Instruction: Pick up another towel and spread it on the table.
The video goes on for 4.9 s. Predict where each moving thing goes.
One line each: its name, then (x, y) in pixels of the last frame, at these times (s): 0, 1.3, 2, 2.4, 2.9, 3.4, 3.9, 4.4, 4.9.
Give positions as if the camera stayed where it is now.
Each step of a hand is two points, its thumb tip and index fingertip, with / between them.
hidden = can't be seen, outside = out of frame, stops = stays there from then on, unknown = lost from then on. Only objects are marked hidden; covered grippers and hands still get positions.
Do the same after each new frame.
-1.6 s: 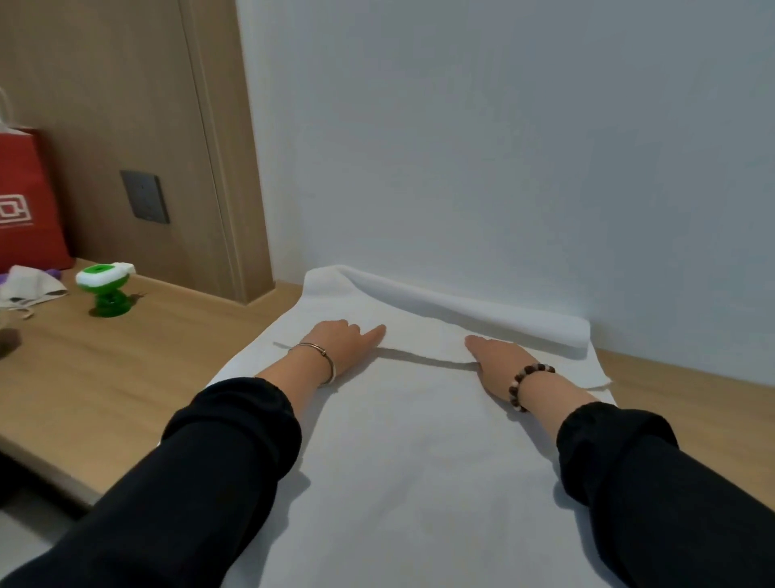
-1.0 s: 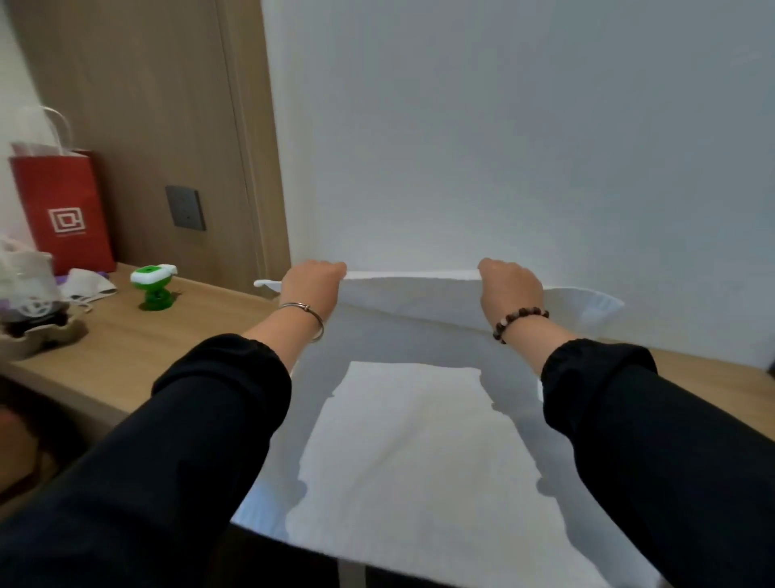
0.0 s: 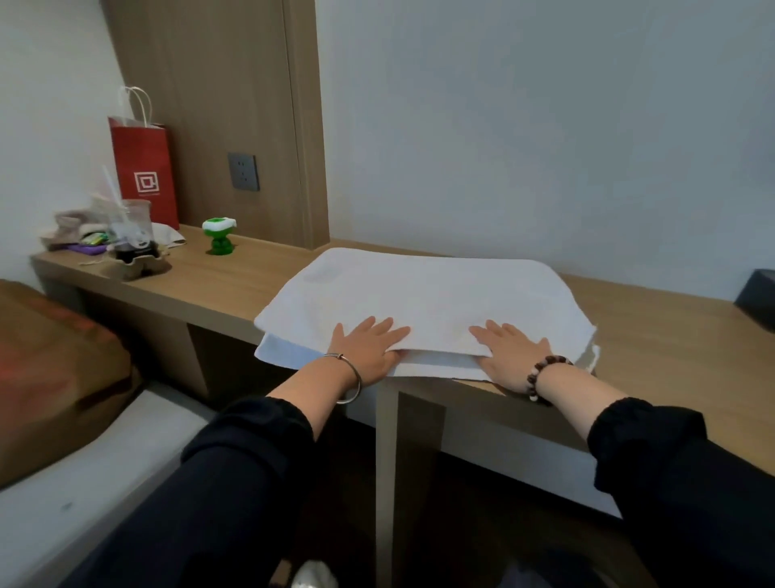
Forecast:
white towel: (430, 309) (422, 292) (424, 296) stops
left hand: (399, 346)/(406, 323) (461, 332)/(466, 327) (539, 341)/(538, 349) (543, 354)/(558, 352) (571, 356)/(558, 357) (560, 342)/(562, 344) (570, 358)/(572, 361) (564, 362)/(565, 360) (467, 341)/(456, 350)
right hand: (474, 352)/(470, 324) (562, 347)/(538, 327) (562, 355)/(564, 334) (568, 353)/(566, 348) (566, 345)/(566, 345) (606, 356)/(565, 349) (599, 353)/(562, 345) (557, 344)/(549, 328) (545, 324)/(551, 339)

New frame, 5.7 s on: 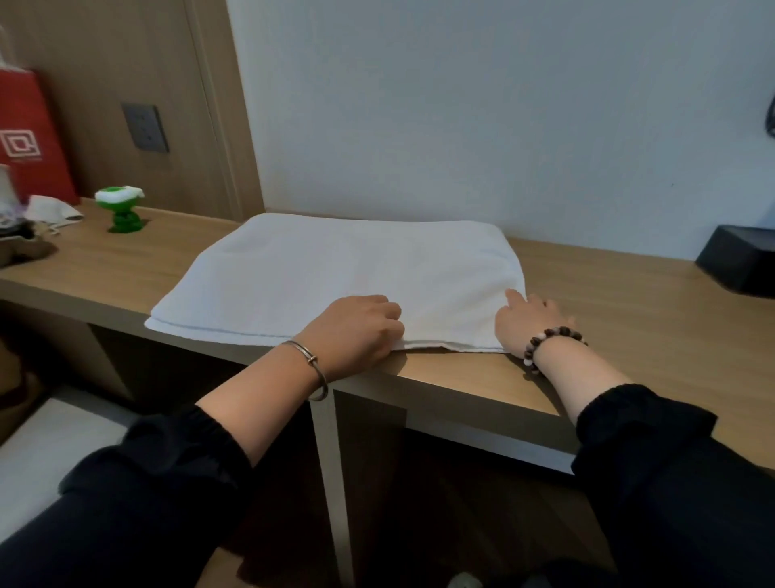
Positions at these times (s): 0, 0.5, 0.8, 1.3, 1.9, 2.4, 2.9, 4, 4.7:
white towel: (361, 279) (362, 288) (363, 288) (360, 294) (358, 294) (360, 295) (395, 283) (401, 287) (389, 277)
left hand: (392, 330)/(379, 342) (409, 345)/(416, 345) (394, 332)/(396, 335) (354, 358)/(363, 360) (384, 353)/(382, 352) (361, 356)/(373, 352) (386, 318)/(392, 312) (218, 301)/(226, 290) (234, 309)/(235, 297)
right hand: (513, 311)/(509, 293) (492, 291)/(491, 248) (433, 297)/(436, 280) (433, 298)/(441, 281) (419, 352)/(419, 349) (426, 357)/(431, 366) (473, 334)/(473, 342) (258, 338)/(264, 314) (295, 276)/(293, 285)

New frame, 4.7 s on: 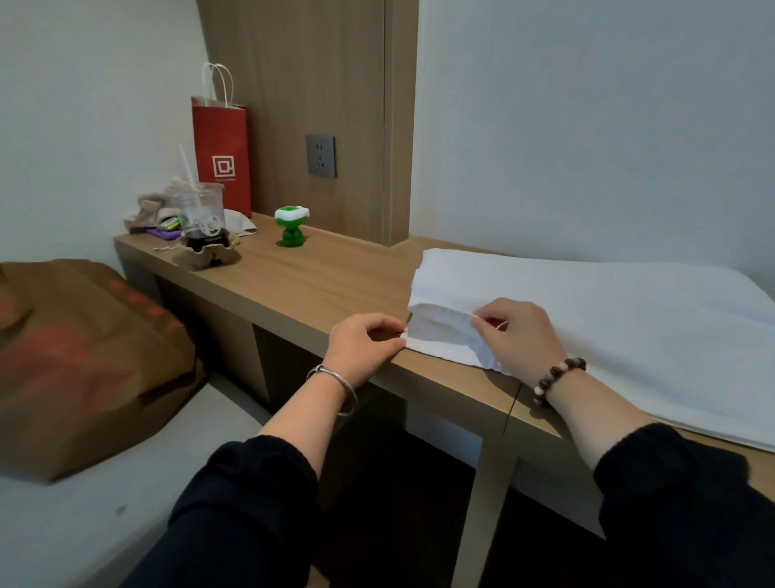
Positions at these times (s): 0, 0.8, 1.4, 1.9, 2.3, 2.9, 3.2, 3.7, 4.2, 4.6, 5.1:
white towel: (593, 333) (583, 333) (577, 333) (598, 337) (609, 340) (626, 337) (626, 334) (620, 333) (605, 339) (619, 351) (626, 354)
left hand: (404, 340)/(405, 327) (399, 350)/(401, 346) (395, 349)/(400, 333) (408, 352)/(409, 347) (400, 348)/(405, 347) (489, 357)/(492, 355) (479, 360)/(473, 364) (501, 335)/(483, 355) (495, 333)/(473, 334) (483, 345)/(472, 307) (484, 326)/(464, 319)
right hand: (474, 315)/(468, 323) (441, 317)/(433, 321) (401, 342)/(417, 348) (502, 359)/(486, 363) (505, 375)/(500, 375) (573, 369)/(562, 373) (576, 370)/(573, 384) (570, 386)/(551, 389) (653, 368)/(644, 380) (550, 338)/(546, 320) (540, 327)/(540, 309)

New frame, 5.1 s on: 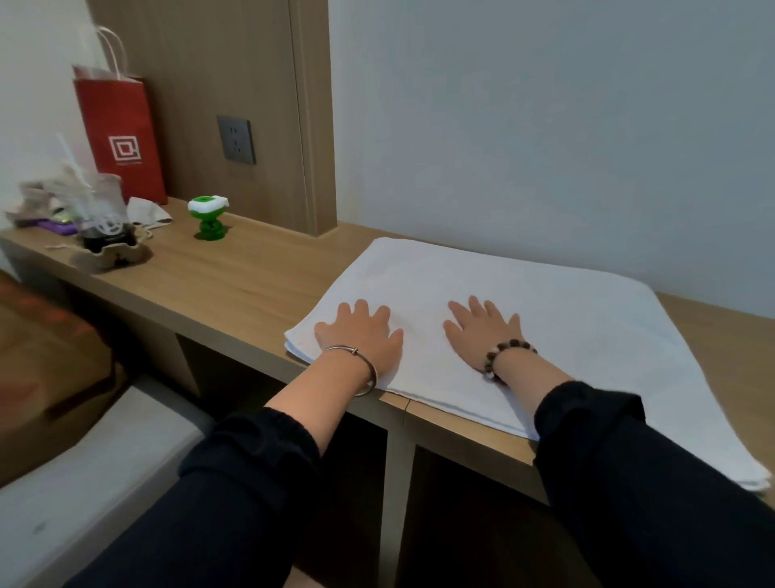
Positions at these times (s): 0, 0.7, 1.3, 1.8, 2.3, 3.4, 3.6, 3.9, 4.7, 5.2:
white towel: (515, 342) (513, 339) (506, 336) (494, 336) (459, 348) (454, 352) (456, 347) (462, 349) (454, 357) (467, 344)
left hand: (393, 324)/(379, 316) (400, 334)/(395, 307) (388, 333)/(368, 307) (415, 337)/(408, 308) (462, 333)/(453, 305) (462, 331)/(450, 300) (463, 333)/(448, 301) (449, 317)/(437, 312) (383, 262)/(363, 249) (463, 338)/(460, 309)
right hand: (446, 320)/(450, 301) (450, 308)/(456, 284) (535, 323)/(553, 308) (536, 333)/(550, 313) (557, 322)/(563, 304) (566, 282)/(591, 280) (494, 285)/(506, 271) (483, 279)/(488, 273) (539, 278)/(561, 270) (489, 315)/(499, 295)

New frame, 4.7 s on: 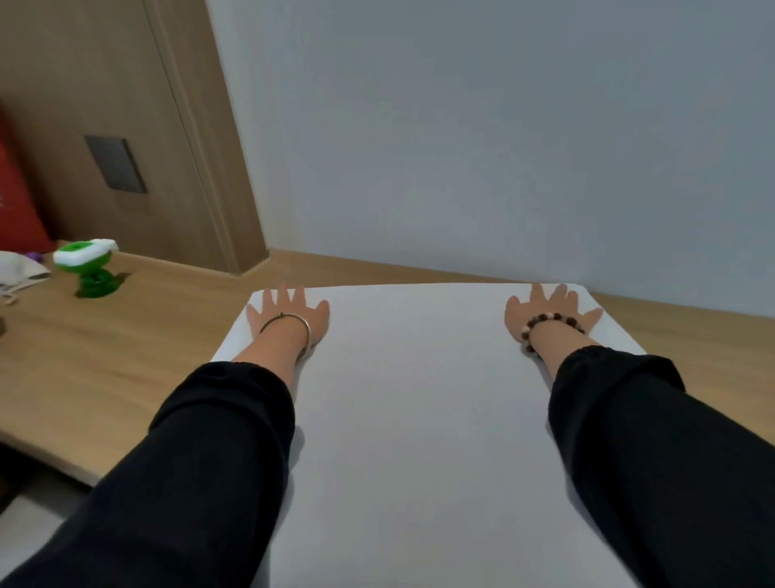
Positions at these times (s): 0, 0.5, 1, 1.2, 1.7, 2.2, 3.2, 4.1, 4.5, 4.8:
white towel: (424, 412) (434, 408) (446, 433) (434, 451) (439, 469) (444, 455) (437, 453) (460, 423) (445, 412) (442, 377)
left hand: (321, 302)/(297, 286) (426, 406)/(420, 361) (423, 437)/(405, 406) (424, 446)/(402, 446) (436, 434)/(434, 396) (424, 378)/(408, 341) (392, 369)/(378, 338) (382, 300)/(378, 283) (358, 290)/(334, 280) (320, 235)/(318, 241)
right hand: (516, 300)/(540, 285) (457, 368)/(469, 334) (502, 485)/(497, 419) (518, 465)/(527, 404) (544, 429)/(527, 373) (504, 376)/(497, 343) (438, 363)/(432, 334) (523, 305)/(524, 299) (515, 308)/(534, 308) (555, 220)/(549, 231)

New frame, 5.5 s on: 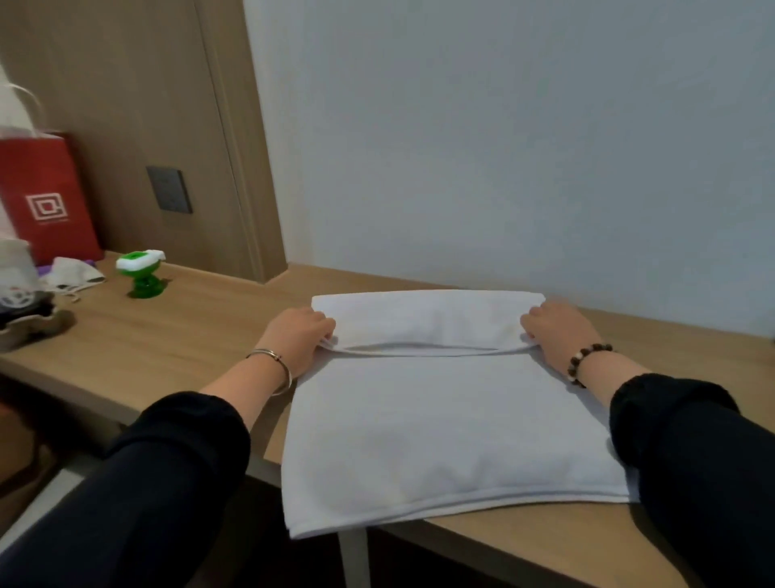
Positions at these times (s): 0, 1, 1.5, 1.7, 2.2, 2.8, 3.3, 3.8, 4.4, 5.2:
left hand: (316, 343)/(318, 340) (392, 356)/(389, 351) (387, 357)/(389, 352) (384, 360)/(388, 354) (383, 344)/(377, 355) (384, 350)/(378, 358) (382, 346)/(380, 355) (426, 348)/(424, 363) (456, 351)/(445, 346) (454, 346)/(448, 348)
right hand: (530, 328)/(532, 331) (457, 342)/(453, 350) (466, 351)/(462, 364) (467, 351)/(461, 361) (464, 347)/(457, 355) (465, 348)/(464, 359) (462, 348)/(463, 360) (505, 349)/(491, 358) (561, 336)/(571, 360) (560, 347)/(567, 360)

